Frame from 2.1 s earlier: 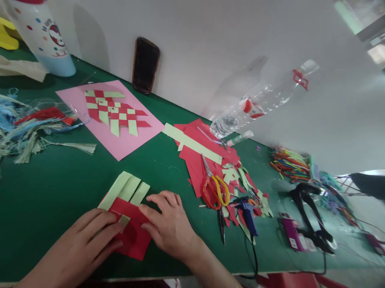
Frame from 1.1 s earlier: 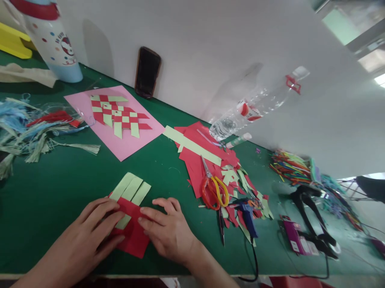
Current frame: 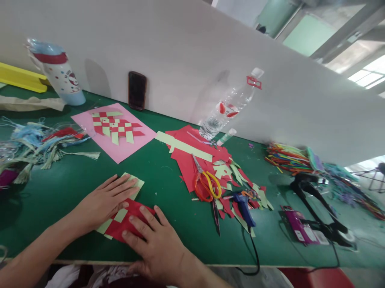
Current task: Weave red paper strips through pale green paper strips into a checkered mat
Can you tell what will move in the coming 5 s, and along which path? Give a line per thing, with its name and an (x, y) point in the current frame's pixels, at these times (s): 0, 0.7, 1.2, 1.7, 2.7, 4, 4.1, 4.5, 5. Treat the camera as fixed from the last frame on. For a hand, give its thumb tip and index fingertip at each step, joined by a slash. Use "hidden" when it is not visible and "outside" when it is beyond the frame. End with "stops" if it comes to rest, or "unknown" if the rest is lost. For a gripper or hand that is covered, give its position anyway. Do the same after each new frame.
left hand: (125, 199)/(139, 188) (107, 225)/(118, 207) (104, 233)/(114, 218) (105, 210)/(124, 207) (107, 217)/(126, 212) (106, 227)/(116, 208) (108, 228)/(116, 208) (110, 227)/(117, 206) (112, 227)/(122, 202)
right hand: (122, 277)/(122, 234) (123, 278)/(121, 234) (126, 274)/(122, 232) (133, 192)/(122, 181) (133, 186)/(126, 178) (132, 223)/(130, 208) (131, 220)/(130, 205) (122, 221)/(121, 205) (126, 187)/(123, 175)

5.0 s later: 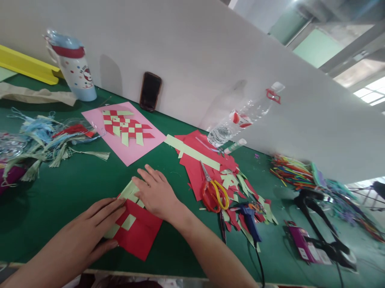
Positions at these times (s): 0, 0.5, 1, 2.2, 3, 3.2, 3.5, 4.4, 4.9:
left hand: (119, 234)/(130, 208) (109, 217)/(124, 204) (104, 205)/(118, 200) (100, 216)/(121, 214) (100, 215)/(121, 212) (102, 213)/(120, 214) (100, 214)/(120, 212) (106, 211)/(120, 214) (110, 214)/(121, 212)
right hand: (134, 193)/(132, 179) (125, 184)/(124, 168) (125, 183)/(125, 168) (130, 193)/(123, 188) (131, 192)/(126, 195) (128, 195)/(126, 197) (131, 195)/(127, 194) (137, 182)/(134, 178) (133, 249)/(137, 227)

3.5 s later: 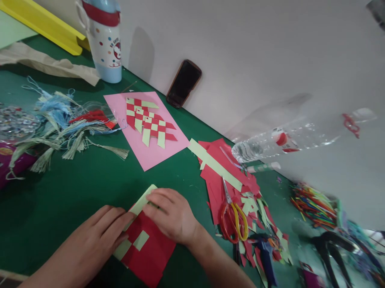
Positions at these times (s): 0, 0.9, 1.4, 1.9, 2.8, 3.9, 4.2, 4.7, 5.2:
red and pale green woven paper mat: (144, 236) (145, 237) (143, 235) (142, 233) (144, 229) (142, 261) (147, 265) (152, 265) (153, 262)
left hand: (111, 228)/(132, 226) (118, 226)/(131, 227) (121, 228)/(132, 224) (123, 227)/(128, 207) (124, 243)/(139, 224) (111, 272)/(142, 250) (112, 278)/(143, 265) (127, 280)/(147, 256) outside/(138, 276)
right hand: (147, 210)/(142, 207) (155, 196)/(152, 190) (143, 279)/(148, 249) (141, 277)/(145, 249) (138, 279)/(158, 227) outside outside outside outside/(163, 282)

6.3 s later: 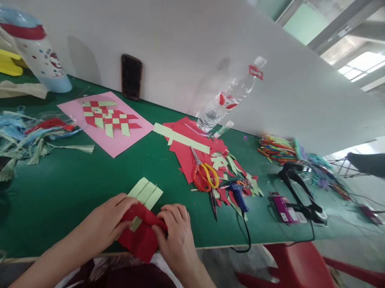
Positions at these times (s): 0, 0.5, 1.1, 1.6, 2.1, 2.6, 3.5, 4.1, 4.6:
left hand: (126, 218)/(138, 206) (125, 221)/(140, 209) (123, 221)/(134, 221) (122, 230)/(144, 213) (126, 234)/(144, 210) (126, 233)/(145, 208) (123, 241)/(143, 211) (129, 239)/(144, 203) (128, 239)/(145, 219)
right hand: (159, 223)/(157, 221) (160, 223)/(157, 223) (155, 217)/(155, 210) (162, 187)/(158, 182) (161, 198)/(158, 192) (165, 199)/(161, 202) (166, 225)/(157, 226) (159, 199)/(158, 203) (150, 213)/(148, 198)

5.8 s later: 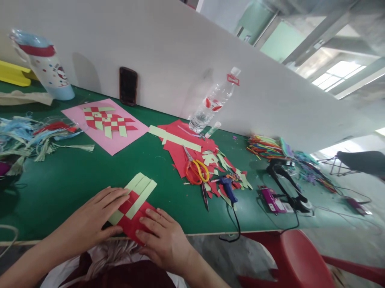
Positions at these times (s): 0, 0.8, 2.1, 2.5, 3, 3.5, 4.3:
left hand: (123, 224)/(130, 196) (114, 229)/(126, 219) (127, 211)/(139, 211) (124, 213)/(139, 214) (123, 209)/(136, 206) (123, 204)/(129, 208) (97, 228)/(112, 227)
right hand: (136, 253)/(135, 235) (147, 236)/(139, 231) (150, 182)/(147, 185) (150, 180)/(145, 182) (153, 186)/(147, 187) stops

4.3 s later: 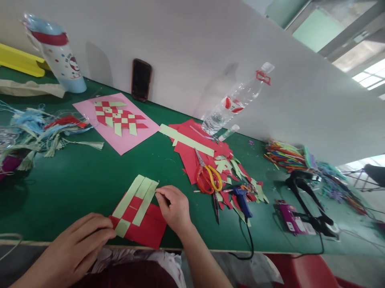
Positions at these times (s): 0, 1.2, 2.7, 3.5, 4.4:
left hand: (101, 236)/(116, 235) (126, 223)/(141, 219) (129, 216)/(133, 217) (122, 234)/(123, 207) (125, 225)/(128, 194)
right hand: (159, 192)/(154, 193) (161, 216)/(162, 207) (159, 203)/(157, 196) (135, 241)/(145, 196) (140, 234)/(146, 193)

